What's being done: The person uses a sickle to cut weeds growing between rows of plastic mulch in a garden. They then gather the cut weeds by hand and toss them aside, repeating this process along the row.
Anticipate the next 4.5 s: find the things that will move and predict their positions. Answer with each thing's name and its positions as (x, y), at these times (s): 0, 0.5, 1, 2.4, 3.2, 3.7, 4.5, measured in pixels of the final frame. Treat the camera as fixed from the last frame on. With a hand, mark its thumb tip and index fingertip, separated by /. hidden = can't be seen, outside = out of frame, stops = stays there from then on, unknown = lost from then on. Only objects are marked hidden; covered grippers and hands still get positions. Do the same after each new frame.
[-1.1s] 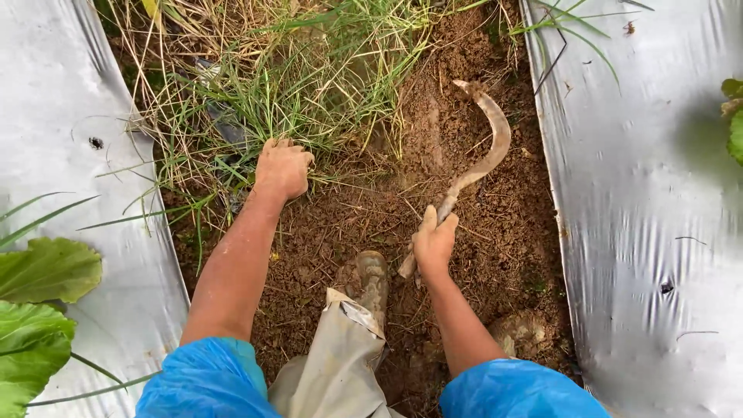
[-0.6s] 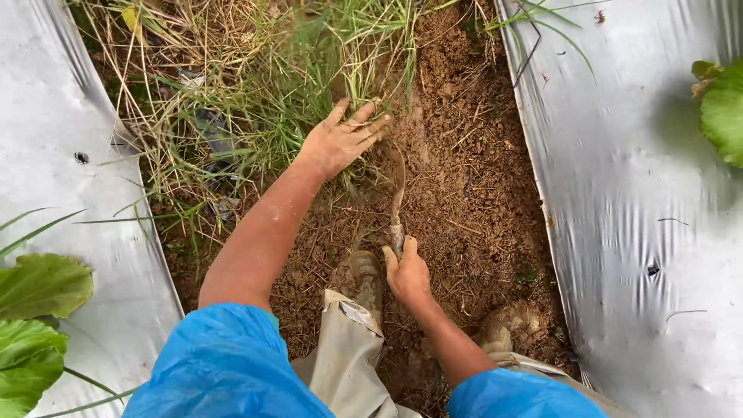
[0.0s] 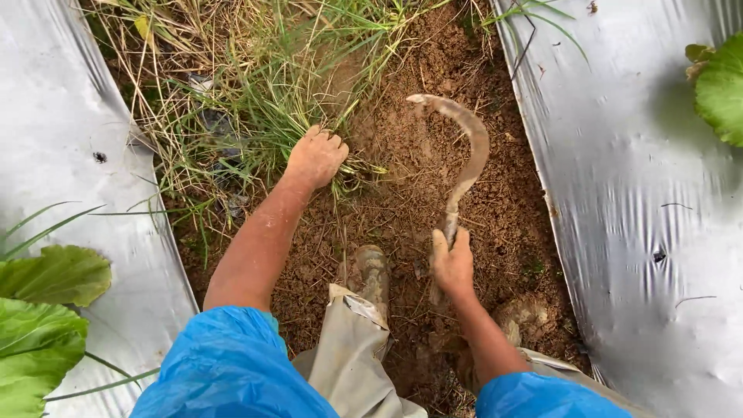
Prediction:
curved metal sickle: (461, 188) (391, 214) (451, 210) (396, 238) (464, 221) (444, 217) (456, 242)
bunch of grassy weeds: (302, 134) (301, 182) (316, 176) (274, 213) (330, 170) (334, 161) (320, 203)
left hand: (333, 161)/(343, 152) (336, 207)/(342, 200) (348, 200)/(387, 188) (310, 219)/(314, 213) (359, 187)/(386, 182) (365, 189)/(365, 191) (347, 223)/(362, 198)
right hand: (437, 232)/(441, 235) (400, 261)/(409, 254) (434, 263)/(444, 248) (412, 307)/(414, 280) (436, 282)/(455, 263) (433, 274)/(448, 254) (440, 294)/(456, 279)

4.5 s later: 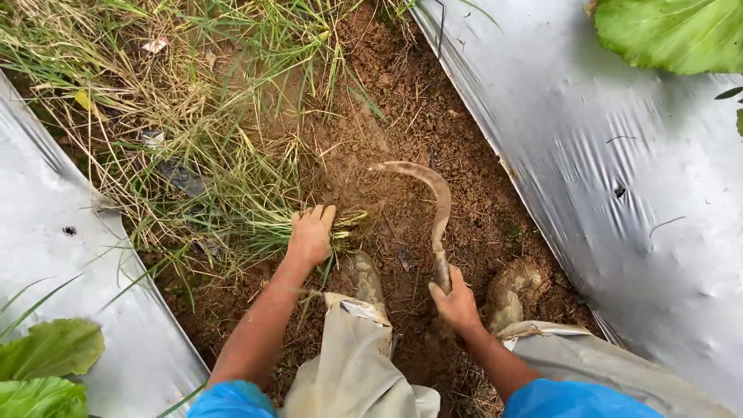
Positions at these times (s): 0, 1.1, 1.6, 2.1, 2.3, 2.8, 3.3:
curved metal sickle: (439, 231) (405, 247) (457, 227) (445, 229) (445, 229) (445, 229) hidden
bunch of grassy weeds: (293, 228) (309, 220) (310, 219) (353, 196) (434, 176) outside outside
left hand: (323, 239)/(332, 212) (340, 232)/(358, 216) (338, 237)/(359, 203) (369, 198)/(382, 179) (427, 185)/(449, 160) outside outside
right hand: (429, 286)/(444, 267) (416, 305)/(425, 277) (455, 294)/(467, 272) (501, 280)/(520, 249) (579, 302)/(612, 260) outside outside

